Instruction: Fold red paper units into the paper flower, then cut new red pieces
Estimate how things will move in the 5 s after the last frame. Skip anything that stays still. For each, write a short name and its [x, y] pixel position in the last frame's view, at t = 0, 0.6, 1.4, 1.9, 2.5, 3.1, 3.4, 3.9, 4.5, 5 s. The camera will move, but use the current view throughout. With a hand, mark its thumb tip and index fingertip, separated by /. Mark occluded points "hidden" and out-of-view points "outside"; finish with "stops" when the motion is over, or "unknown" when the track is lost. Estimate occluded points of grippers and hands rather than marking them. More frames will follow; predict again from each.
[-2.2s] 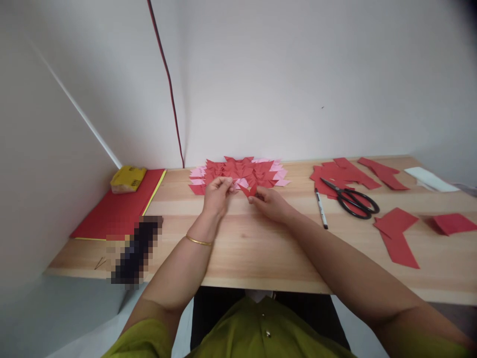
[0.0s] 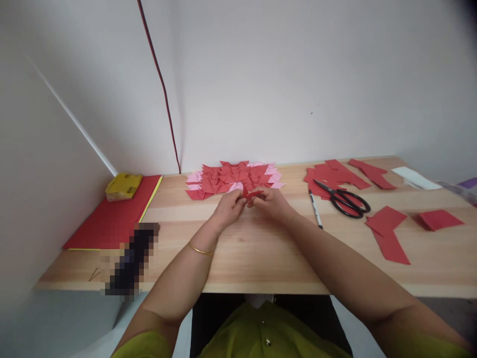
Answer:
left hand: [245, 200]/[247, 204] [247, 201]/[249, 203] [252, 199]/[246, 203] [252, 200]/[248, 203] [252, 199]/[247, 203] [254, 201]/[251, 202] [252, 199]/[248, 204] [252, 200]/[249, 203] [248, 195]/[245, 198] [243, 190]/[242, 199]
right hand: [252, 200]/[249, 200] [253, 199]/[250, 201] [247, 198]/[250, 200] [248, 194]/[250, 201] [254, 186]/[252, 201] [256, 184]/[253, 202] [247, 197]/[249, 201] [252, 189]/[253, 198] [248, 196]/[249, 201] [246, 198]/[250, 205]

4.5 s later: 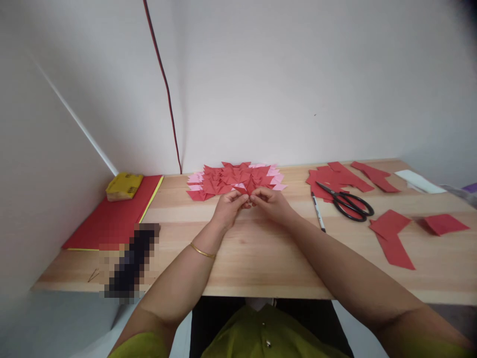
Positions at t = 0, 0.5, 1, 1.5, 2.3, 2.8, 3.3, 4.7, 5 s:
left hand: [250, 197]/[246, 200] [245, 191]/[243, 201] [247, 193]/[244, 201] [248, 194]/[245, 199] [250, 195]/[245, 200] [252, 196]/[246, 200] [252, 198]/[249, 200] [246, 192]/[241, 199] [238, 186]/[233, 193]

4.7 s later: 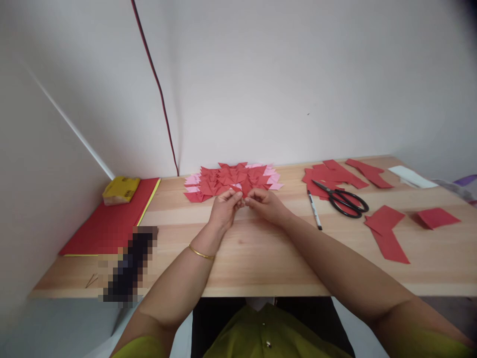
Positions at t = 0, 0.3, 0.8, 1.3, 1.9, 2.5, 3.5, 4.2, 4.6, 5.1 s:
left hand: [242, 193]/[238, 199] [235, 187]/[230, 194] [246, 194]/[240, 200] [236, 188]/[233, 190] [237, 188]/[233, 198] [244, 196]/[242, 199] [249, 194]/[247, 197] [252, 198]/[248, 204] [250, 197]/[248, 205] [245, 199]/[248, 200]
right hand: [245, 200]/[250, 205] [244, 201]/[250, 205] [243, 200]/[248, 204] [244, 198]/[249, 203] [242, 200]/[247, 204] [245, 197]/[247, 194] [247, 194]/[248, 194] [246, 196]/[249, 196] [246, 197]/[250, 197] [254, 188]/[254, 188]

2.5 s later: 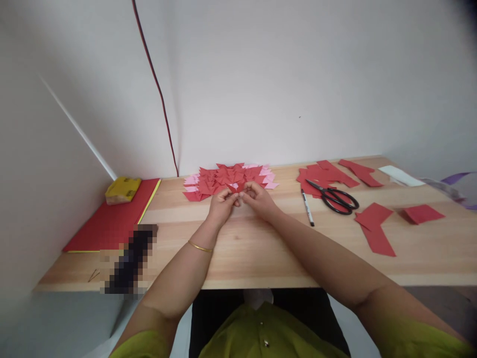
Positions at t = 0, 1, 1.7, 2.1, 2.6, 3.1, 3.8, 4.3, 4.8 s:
left hand: [240, 194]/[238, 198] [245, 193]/[243, 196] [247, 196]/[243, 202] [245, 195]/[244, 203] [241, 197]/[244, 198] [240, 195]/[245, 195] [232, 188]/[233, 190] [245, 196]/[244, 197] [237, 192]/[235, 196]
right hand: [241, 195]/[243, 193] [242, 192]/[244, 193] [241, 194]/[245, 194] [241, 195]/[245, 195] [249, 186]/[249, 186] [246, 193]/[244, 193] [263, 182]/[262, 183] [243, 195]/[246, 194] [259, 178]/[259, 182]

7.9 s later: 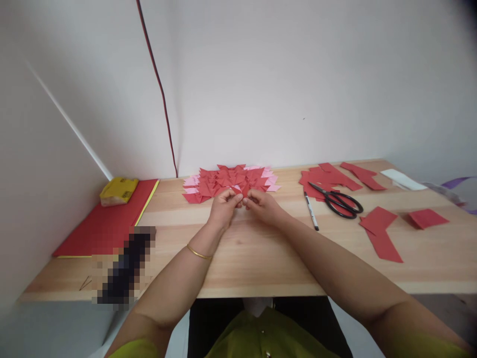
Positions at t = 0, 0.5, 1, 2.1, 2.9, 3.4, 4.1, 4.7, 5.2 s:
left hand: [244, 195]/[239, 201] [245, 196]/[241, 199] [244, 193]/[236, 200] [249, 199]/[245, 204] [248, 203]/[246, 208] [245, 197]/[242, 201] stops
right hand: [244, 201]/[248, 206] [242, 202]/[247, 210] [242, 203]/[246, 209] [245, 199]/[246, 194] [245, 198]/[247, 200] [247, 197]/[248, 190] [257, 185]/[258, 188] [243, 204]/[245, 208] [242, 202]/[245, 208]

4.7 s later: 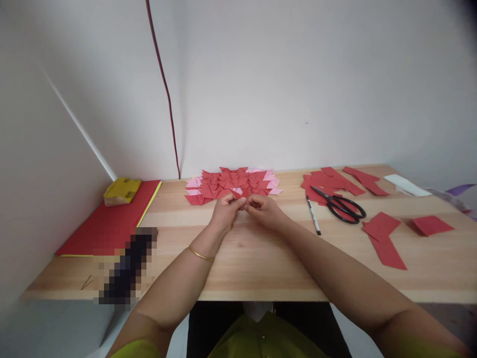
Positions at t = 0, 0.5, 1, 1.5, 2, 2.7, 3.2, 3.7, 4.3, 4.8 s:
left hand: [246, 199]/[241, 203] [248, 200]/[242, 202] [246, 198]/[242, 203] [235, 188]/[236, 196] [247, 199]/[242, 204] [250, 203]/[250, 204] [249, 203]/[249, 205] [244, 195]/[242, 204] [232, 187]/[226, 198] [246, 198]/[241, 203]
right hand: [245, 207]/[247, 211] [245, 204]/[247, 210] [243, 205]/[247, 211] [243, 207]/[252, 213] [245, 204]/[248, 206] [256, 191]/[252, 205] [257, 189]/[254, 203] [246, 202]/[247, 210] [245, 203]/[251, 211] [247, 200]/[247, 202]

